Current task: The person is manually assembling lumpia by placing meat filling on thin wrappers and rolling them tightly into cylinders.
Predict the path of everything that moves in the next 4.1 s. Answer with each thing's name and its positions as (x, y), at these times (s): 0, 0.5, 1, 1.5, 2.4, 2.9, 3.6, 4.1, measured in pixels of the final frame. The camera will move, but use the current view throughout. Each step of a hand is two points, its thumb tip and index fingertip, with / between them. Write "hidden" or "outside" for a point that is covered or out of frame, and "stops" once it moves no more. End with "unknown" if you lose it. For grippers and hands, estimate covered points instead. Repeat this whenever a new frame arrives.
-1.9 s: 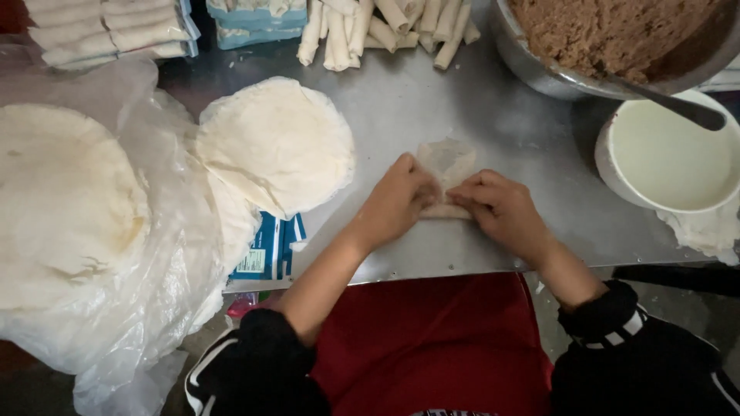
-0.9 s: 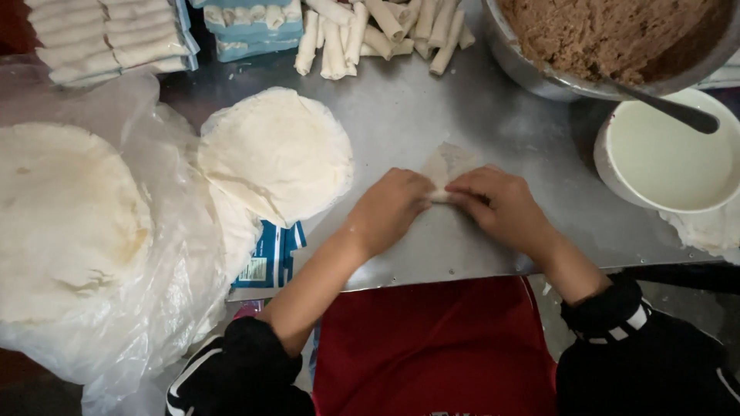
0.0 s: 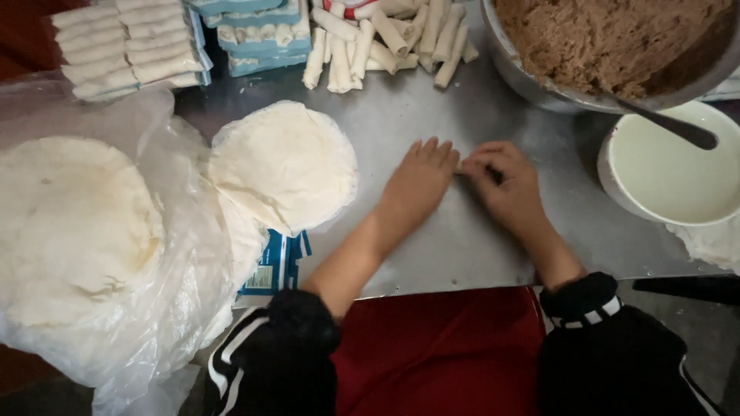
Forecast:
rolled lumpia: (456, 170) (462, 152) (469, 153) (325, 53) stops
small stack of round wrappers: (284, 166) (284, 166) (284, 166) (276, 152) (390, 194) (413, 194) (385, 216) (158, 156)
left hand: (440, 172)/(456, 155) (448, 162)/(456, 137) (441, 150)/(450, 136) (327, 172)/(320, 169) (435, 225)/(431, 222) (418, 211)/(430, 210) (352, 195)/(345, 190) (88, 123)/(68, 156)
right hand: (469, 161)/(468, 162) (475, 157)/(470, 142) (475, 169)/(490, 152) (506, 146)/(486, 147) (454, 216)/(448, 220) (445, 203)/(461, 191) (497, 190)/(496, 207) (533, 202)/(532, 206)

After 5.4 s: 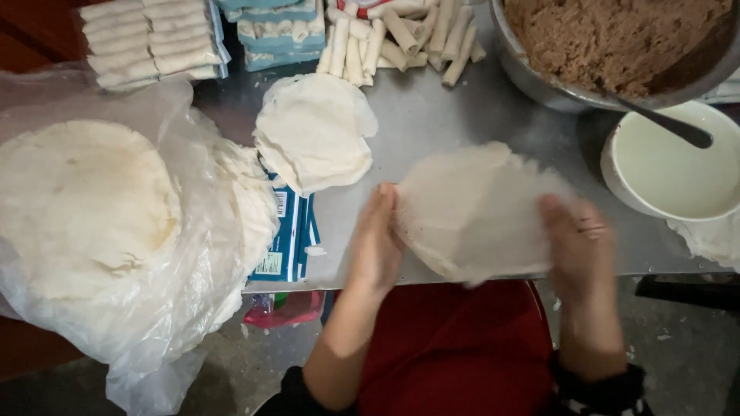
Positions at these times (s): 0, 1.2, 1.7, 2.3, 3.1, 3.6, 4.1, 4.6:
metal spoon: (659, 119) (659, 119) (659, 119) (659, 119) (659, 119) outside (566, 169) (492, 235)
thin lumpia wrapper: (483, 213) (630, 259) (492, 187) (455, 224) stops
left hand: (404, 193)/(406, 204) (248, 125)/(248, 132) (426, 184)/(450, 177) (449, 263)/(438, 272) (453, 269)/(432, 251) (455, 257)/(424, 242) (465, 273)/(421, 204) (469, 289)/(417, 205)
right hand: (536, 201)/(534, 205) (668, 307)/(674, 276) (537, 215)/(522, 203) (583, 188)/(620, 149) (526, 136)/(527, 137) outside (631, 181)/(621, 159) (528, 240)/(504, 233)

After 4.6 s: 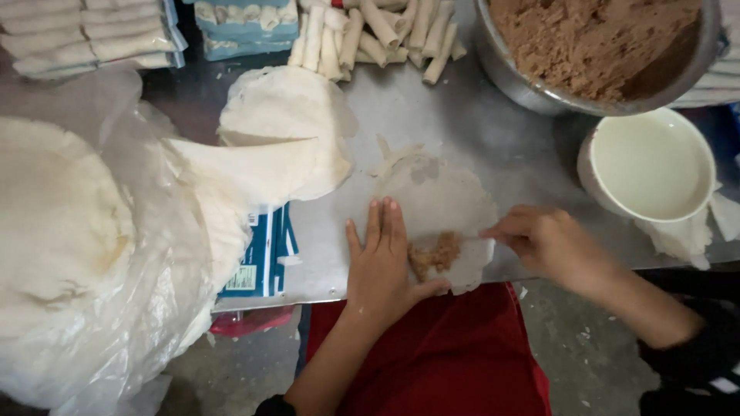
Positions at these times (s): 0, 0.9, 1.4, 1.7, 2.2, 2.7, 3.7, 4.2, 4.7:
metal spoon: (476, 238) (645, 114) stops
thin lumpia wrapper: (435, 222) (431, 208) (429, 217) (426, 207) (429, 210) (427, 197) (427, 179) (431, 167) (436, 155)
left hand: (449, 289)/(396, 206) (418, 247)/(423, 241) (392, 250)/(398, 238) (402, 233)/(409, 228) (418, 204)/(422, 204) (414, 184)/(412, 177) (418, 163)/(419, 166) (415, 147)/(413, 155) (419, 157)/(427, 134)
right hand: (507, 240)/(483, 233) (446, 246)/(439, 242) (469, 246)/(457, 230) (462, 238)/(443, 227) (443, 207)/(437, 201) (442, 188)/(440, 189) (441, 166)/(441, 167) (439, 161)/(439, 156) (444, 145)/(441, 142)

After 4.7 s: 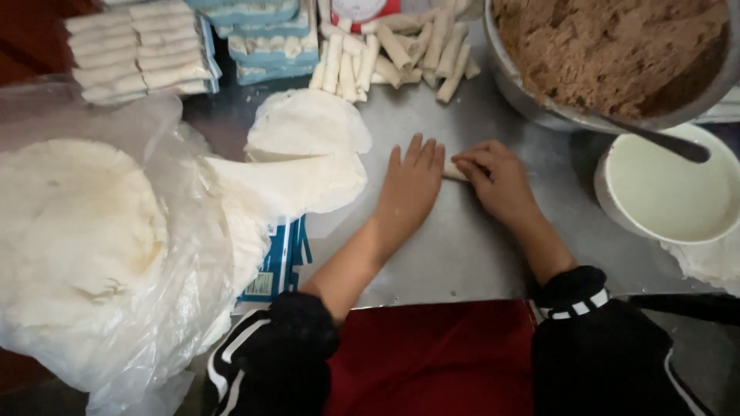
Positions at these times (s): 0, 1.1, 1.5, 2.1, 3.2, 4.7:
metal spoon: (654, 138) (654, 138) (654, 138) (654, 138) (654, 138) (478, 256)
thin lumpia wrapper: (452, 170) (356, 9) stops
thin lumpia wrapper: (277, 185) (266, 155) (405, 206) (418, 207) (408, 240) (423, 220)
left hand: (434, 172)/(442, 150) (256, 157)/(256, 165) (392, 263)/(389, 228) (397, 201)/(387, 202) (469, 329)/(469, 278) (422, 289)/(429, 292)
right hand: (459, 160)/(456, 157) (496, 167)/(484, 160) (524, 184)/(510, 183) (592, 212)/(653, 165) (446, 211)/(427, 188) (516, 257)/(494, 251)

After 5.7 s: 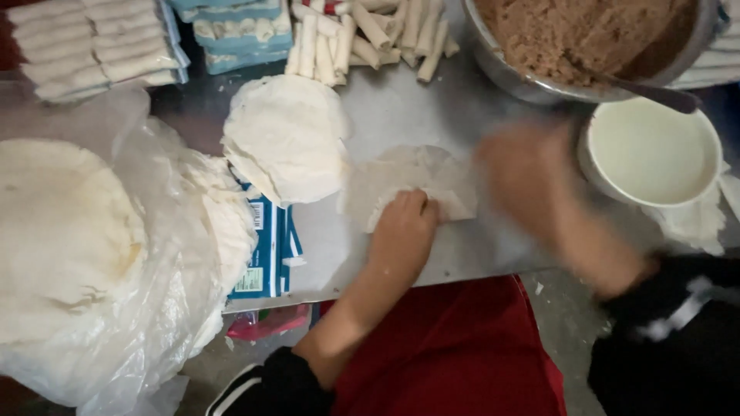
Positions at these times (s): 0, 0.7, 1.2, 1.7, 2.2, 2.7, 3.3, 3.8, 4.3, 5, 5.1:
small stack of round wrappers: (286, 138) (286, 138) (286, 138) (286, 138) (286, 138) (286, 138) (286, 138) (279, 116) (392, 219) (354, 200) (352, 202)
thin lumpia wrapper: (414, 187) (414, 198) (423, 193) (422, 177) (411, 160) (421, 140) (442, 167) (324, 2) stops
left hand: (433, 212)/(427, 219) (393, 238)/(396, 231) (414, 207)/(418, 208) (407, 184)/(412, 183) (411, 186)/(416, 171) (398, 162)/(407, 134) (417, 164)/(424, 152) (315, 138)/(318, 135) (371, 196)/(356, 177) (408, 223)/(403, 218) (407, 224)/(398, 216)
right hand: (517, 147)/(517, 140) (458, 221)/(454, 209) (439, 212)/(433, 206) (434, 179)/(436, 181) (426, 162)/(425, 162) (420, 137)/(416, 132) (433, 174)/(450, 149) (452, 157)/(442, 151) (436, 189)/(432, 174) (413, 218)/(406, 205) (411, 224)/(405, 214)

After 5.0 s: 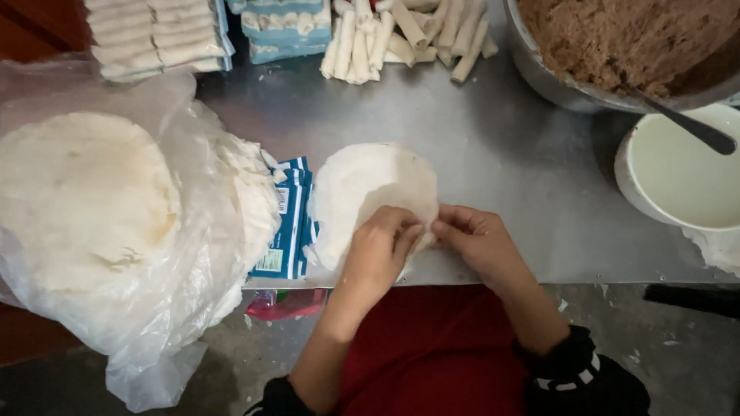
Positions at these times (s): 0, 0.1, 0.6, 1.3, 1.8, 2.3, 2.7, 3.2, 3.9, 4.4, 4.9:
small stack of round wrappers: (375, 199) (372, 201) (386, 201) (396, 201) (402, 204) (408, 212) (392, 215) (395, 221) (405, 256) (425, 239) (189, 112)
thin lumpia wrapper: hidden hidden hidden hidden hidden hidden hidden hidden hidden (460, 231) (526, 239)
left hand: (425, 227)/(420, 221) (424, 227)/(416, 219) (441, 251)/(415, 219) (397, 231)/(404, 234) (422, 241)/(421, 243) (426, 254)/(429, 243) (413, 238)/(421, 234) (390, 237)/(396, 231) (405, 249)/(400, 231) (395, 225)/(402, 218) (285, 150)/(204, 124)
right hand: (431, 223)/(426, 209) (428, 228)/(424, 218) (433, 214)/(434, 221) (423, 241)/(434, 241) (439, 246)/(440, 240) (462, 238)/(461, 231) (431, 257)/(428, 265) (459, 225)/(463, 224) (443, 232)/(430, 234) (476, 216)/(478, 214) (528, 220)/(525, 231)

